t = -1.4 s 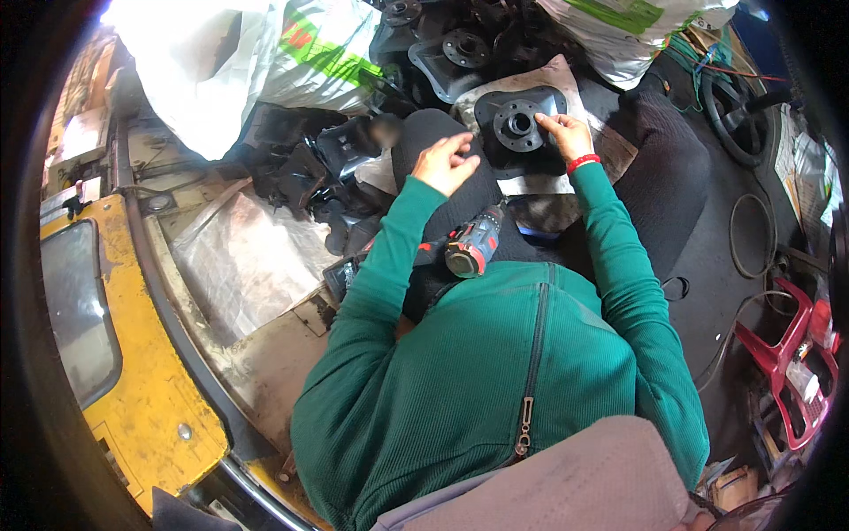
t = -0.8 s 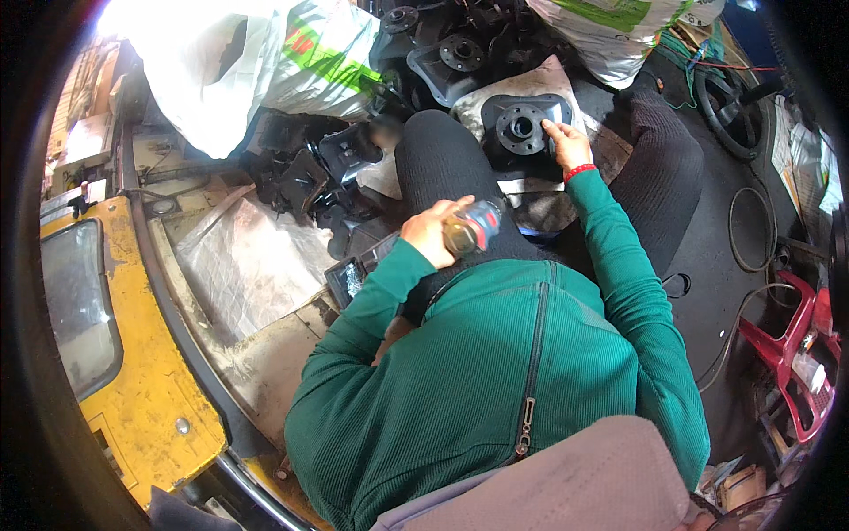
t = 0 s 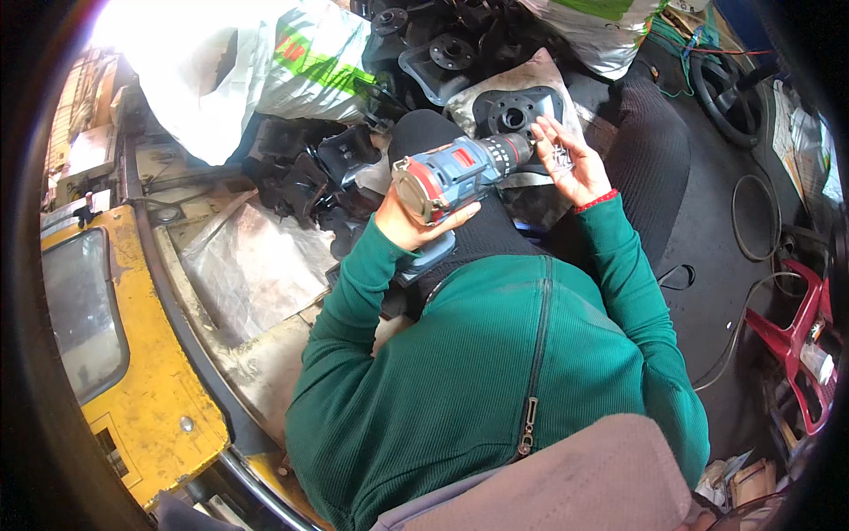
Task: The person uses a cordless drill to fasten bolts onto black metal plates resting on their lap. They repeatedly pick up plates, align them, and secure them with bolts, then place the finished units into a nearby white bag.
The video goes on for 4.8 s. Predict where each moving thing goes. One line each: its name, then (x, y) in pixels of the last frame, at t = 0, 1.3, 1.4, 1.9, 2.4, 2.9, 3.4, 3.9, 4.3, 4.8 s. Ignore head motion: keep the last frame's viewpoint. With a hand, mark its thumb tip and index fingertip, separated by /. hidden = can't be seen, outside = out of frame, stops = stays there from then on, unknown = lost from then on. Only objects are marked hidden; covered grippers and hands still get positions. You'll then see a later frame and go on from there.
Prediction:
blue and red cordless drill: (448, 177) (458, 169) (458, 171) (473, 184) (426, 128) (428, 113) (436, 89) (438, 82) (442, 79) (449, 89)
handful of small silver bolts: (562, 158) (547, 157) (546, 158) (540, 160) hidden hidden hidden hidden hidden hidden
left hand: (470, 217)/(453, 171) (481, 208)/(463, 149) (480, 207)/(462, 151) (476, 211)/(474, 153) (443, 160)/(425, 126) (443, 148)/(428, 114) (453, 123)/(437, 95) (454, 113)/(441, 105) (458, 112)/(447, 102) (455, 113)/(448, 87)
right hand: (563, 133)/(544, 117) (548, 122)/(527, 118) (547, 123)/(527, 119) (542, 127)/(521, 128) (534, 119)/(537, 130) (530, 114)/(537, 129) (520, 111)/(526, 125) (520, 110)/(523, 122) (520, 109)/(525, 121) (525, 118)/(539, 135)

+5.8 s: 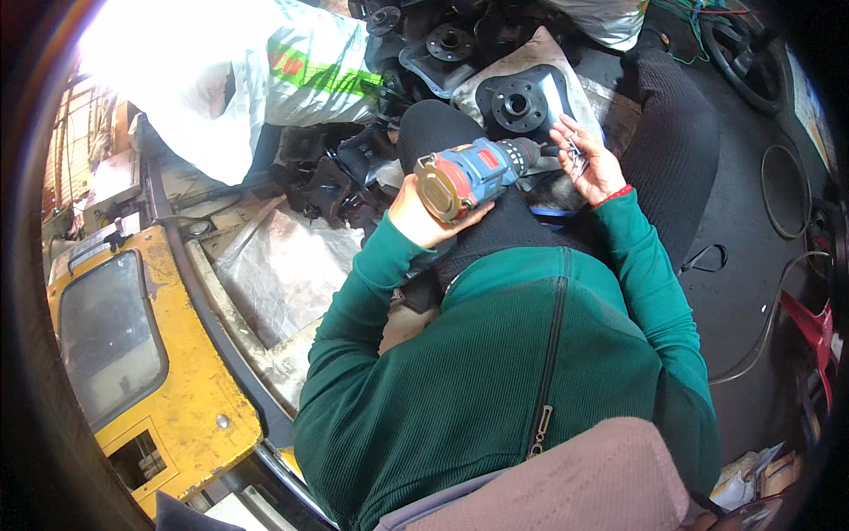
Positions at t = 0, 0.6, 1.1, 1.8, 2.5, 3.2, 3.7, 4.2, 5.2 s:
blue and red cordless drill: (466, 177) (466, 170) (469, 172) (464, 172) (455, 175) (445, 103) (462, 87) (449, 88) (455, 87)
handful of small silver bolts: (577, 157) (563, 159) (557, 158) (555, 159) (553, 158) hidden hidden hidden hidden
left hand: (485, 210)/(472, 161) (485, 205)/(474, 151) (480, 202)/(475, 150) (481, 206)/(472, 151) (473, 206)/(460, 146) (465, 140)/(448, 104) (475, 127)/(463, 93) (465, 128)/(454, 97) (472, 125)/(453, 101)
right hand: (574, 132)/(561, 118) (563, 127)/(551, 121) (554, 127)/(548, 121) (554, 128)/(540, 120) (546, 130)/(529, 121) (540, 90)/(541, 108) (537, 94)/(541, 109) (534, 90)/(531, 90) (539, 97)/(542, 110)

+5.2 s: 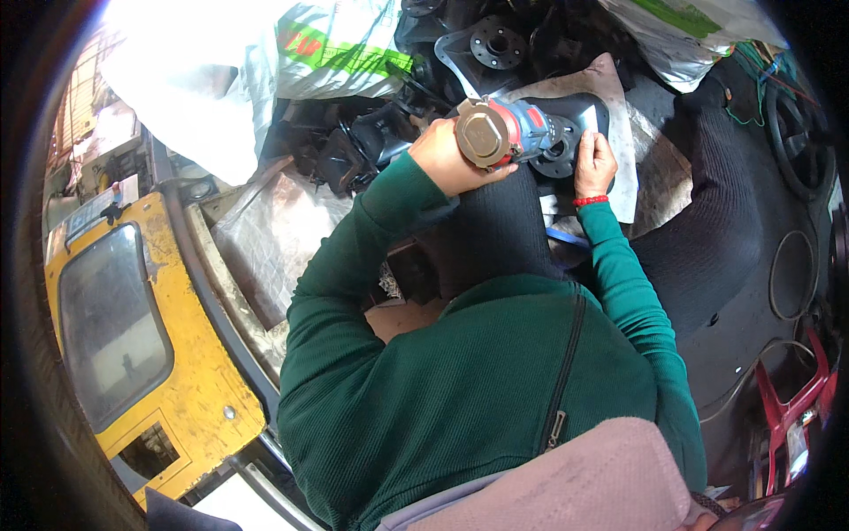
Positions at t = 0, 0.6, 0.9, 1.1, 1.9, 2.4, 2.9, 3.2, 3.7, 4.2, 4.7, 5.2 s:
blue and red cordless drill: (500, 133) (489, 136) (489, 132) (491, 129) (502, 122) (522, 82) (515, 95) (476, 146) (504, 261) stops
left hand: (509, 176)/(493, 138) (502, 179)/(487, 135) (499, 178)/(482, 136) (502, 175)/(485, 133) (509, 164)/(499, 129) (521, 124)/(511, 100) (512, 135)/(504, 101) (476, 187)/(485, 148) (483, 216)/(510, 187) (571, 128)/(561, 117) (568, 132)/(563, 121) (563, 129)/(555, 116)
right hand: (584, 133)/(582, 146) (581, 126)/(575, 121) (579, 125)/(574, 123) (578, 124)/(575, 124) (575, 123)/(573, 128) (577, 126)/(573, 127) (579, 128)/(573, 127) (584, 125)/(575, 125) (584, 121)/(581, 134) stops

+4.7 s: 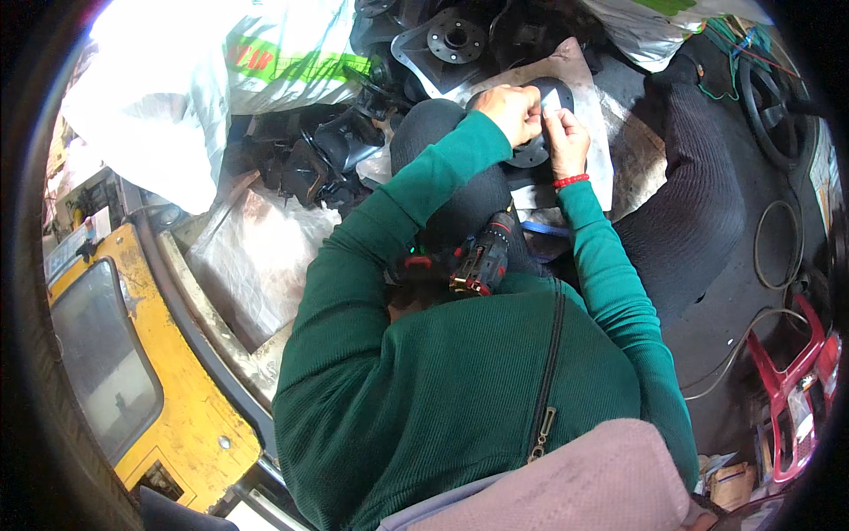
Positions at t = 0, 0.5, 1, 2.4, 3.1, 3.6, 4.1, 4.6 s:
blue and red cordless drill: (480, 263) (480, 263) (480, 263) (439, 119) (448, 103) (446, 105) (472, 110) (472, 117)
left hand: (536, 120)/(531, 108) (531, 117)/(521, 104) (538, 118)/(519, 107) (459, 162)/(444, 136) (472, 145)/(460, 124) (466, 147)/(455, 119) (466, 147)/(460, 106) (458, 148)/(456, 114)

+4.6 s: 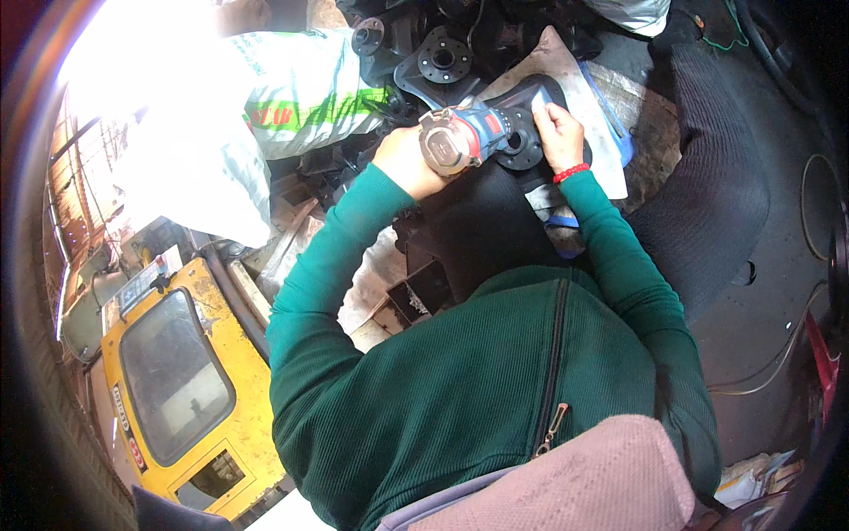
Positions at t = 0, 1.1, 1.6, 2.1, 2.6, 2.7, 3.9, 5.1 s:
blue and red cordless drill: (462, 138) (465, 164) (477, 153) (473, 149) (469, 148) (465, 147) (492, 142) (456, 219)
left hand: (455, 170)/(448, 138) (450, 179)/(449, 153) (453, 156)/(464, 120) (445, 158)/(458, 124) (441, 161)/(455, 123) (441, 161)/(455, 124) (452, 135)/(476, 106) (440, 241)/(453, 194)
right hand: (533, 108)/(543, 125) (532, 104)/(527, 111) (530, 101)/(527, 108) (527, 102)/(525, 110) (521, 104)/(520, 109) (520, 104)/(520, 109) (518, 104)/(518, 109) (517, 97)/(518, 105)

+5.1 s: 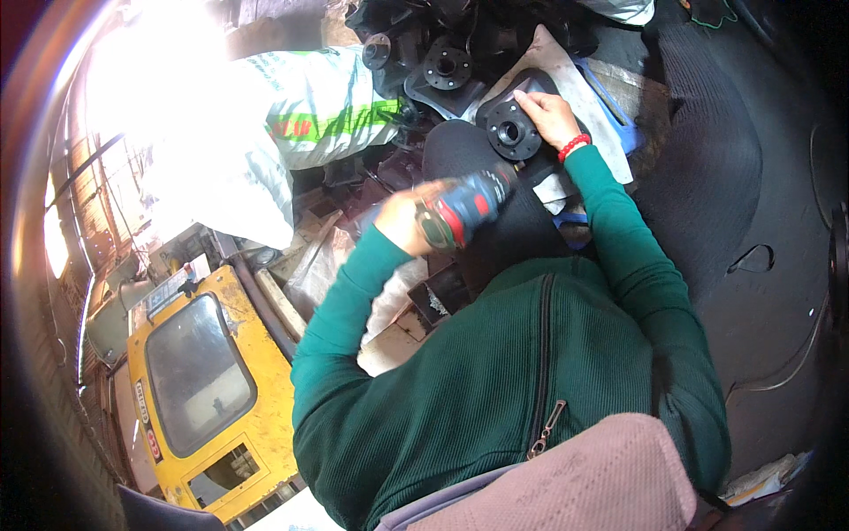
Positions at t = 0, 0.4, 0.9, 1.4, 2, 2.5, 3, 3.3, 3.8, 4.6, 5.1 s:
blue and red cordless drill: (462, 210) (497, 268) (499, 269) (449, 219) (453, 111) (461, 105) (464, 100) (467, 101) (492, 124) (444, 115) (449, 122)
left hand: (449, 233)/(458, 188) (479, 278)/(496, 244) (465, 200)/(476, 184) (458, 247)/(458, 218) (454, 148)/(445, 110) (450, 142)/(446, 116) (443, 139)/(445, 114) (445, 137)/(446, 113) (446, 129)/(465, 105) (443, 149)/(435, 112) (442, 153)/(436, 131)

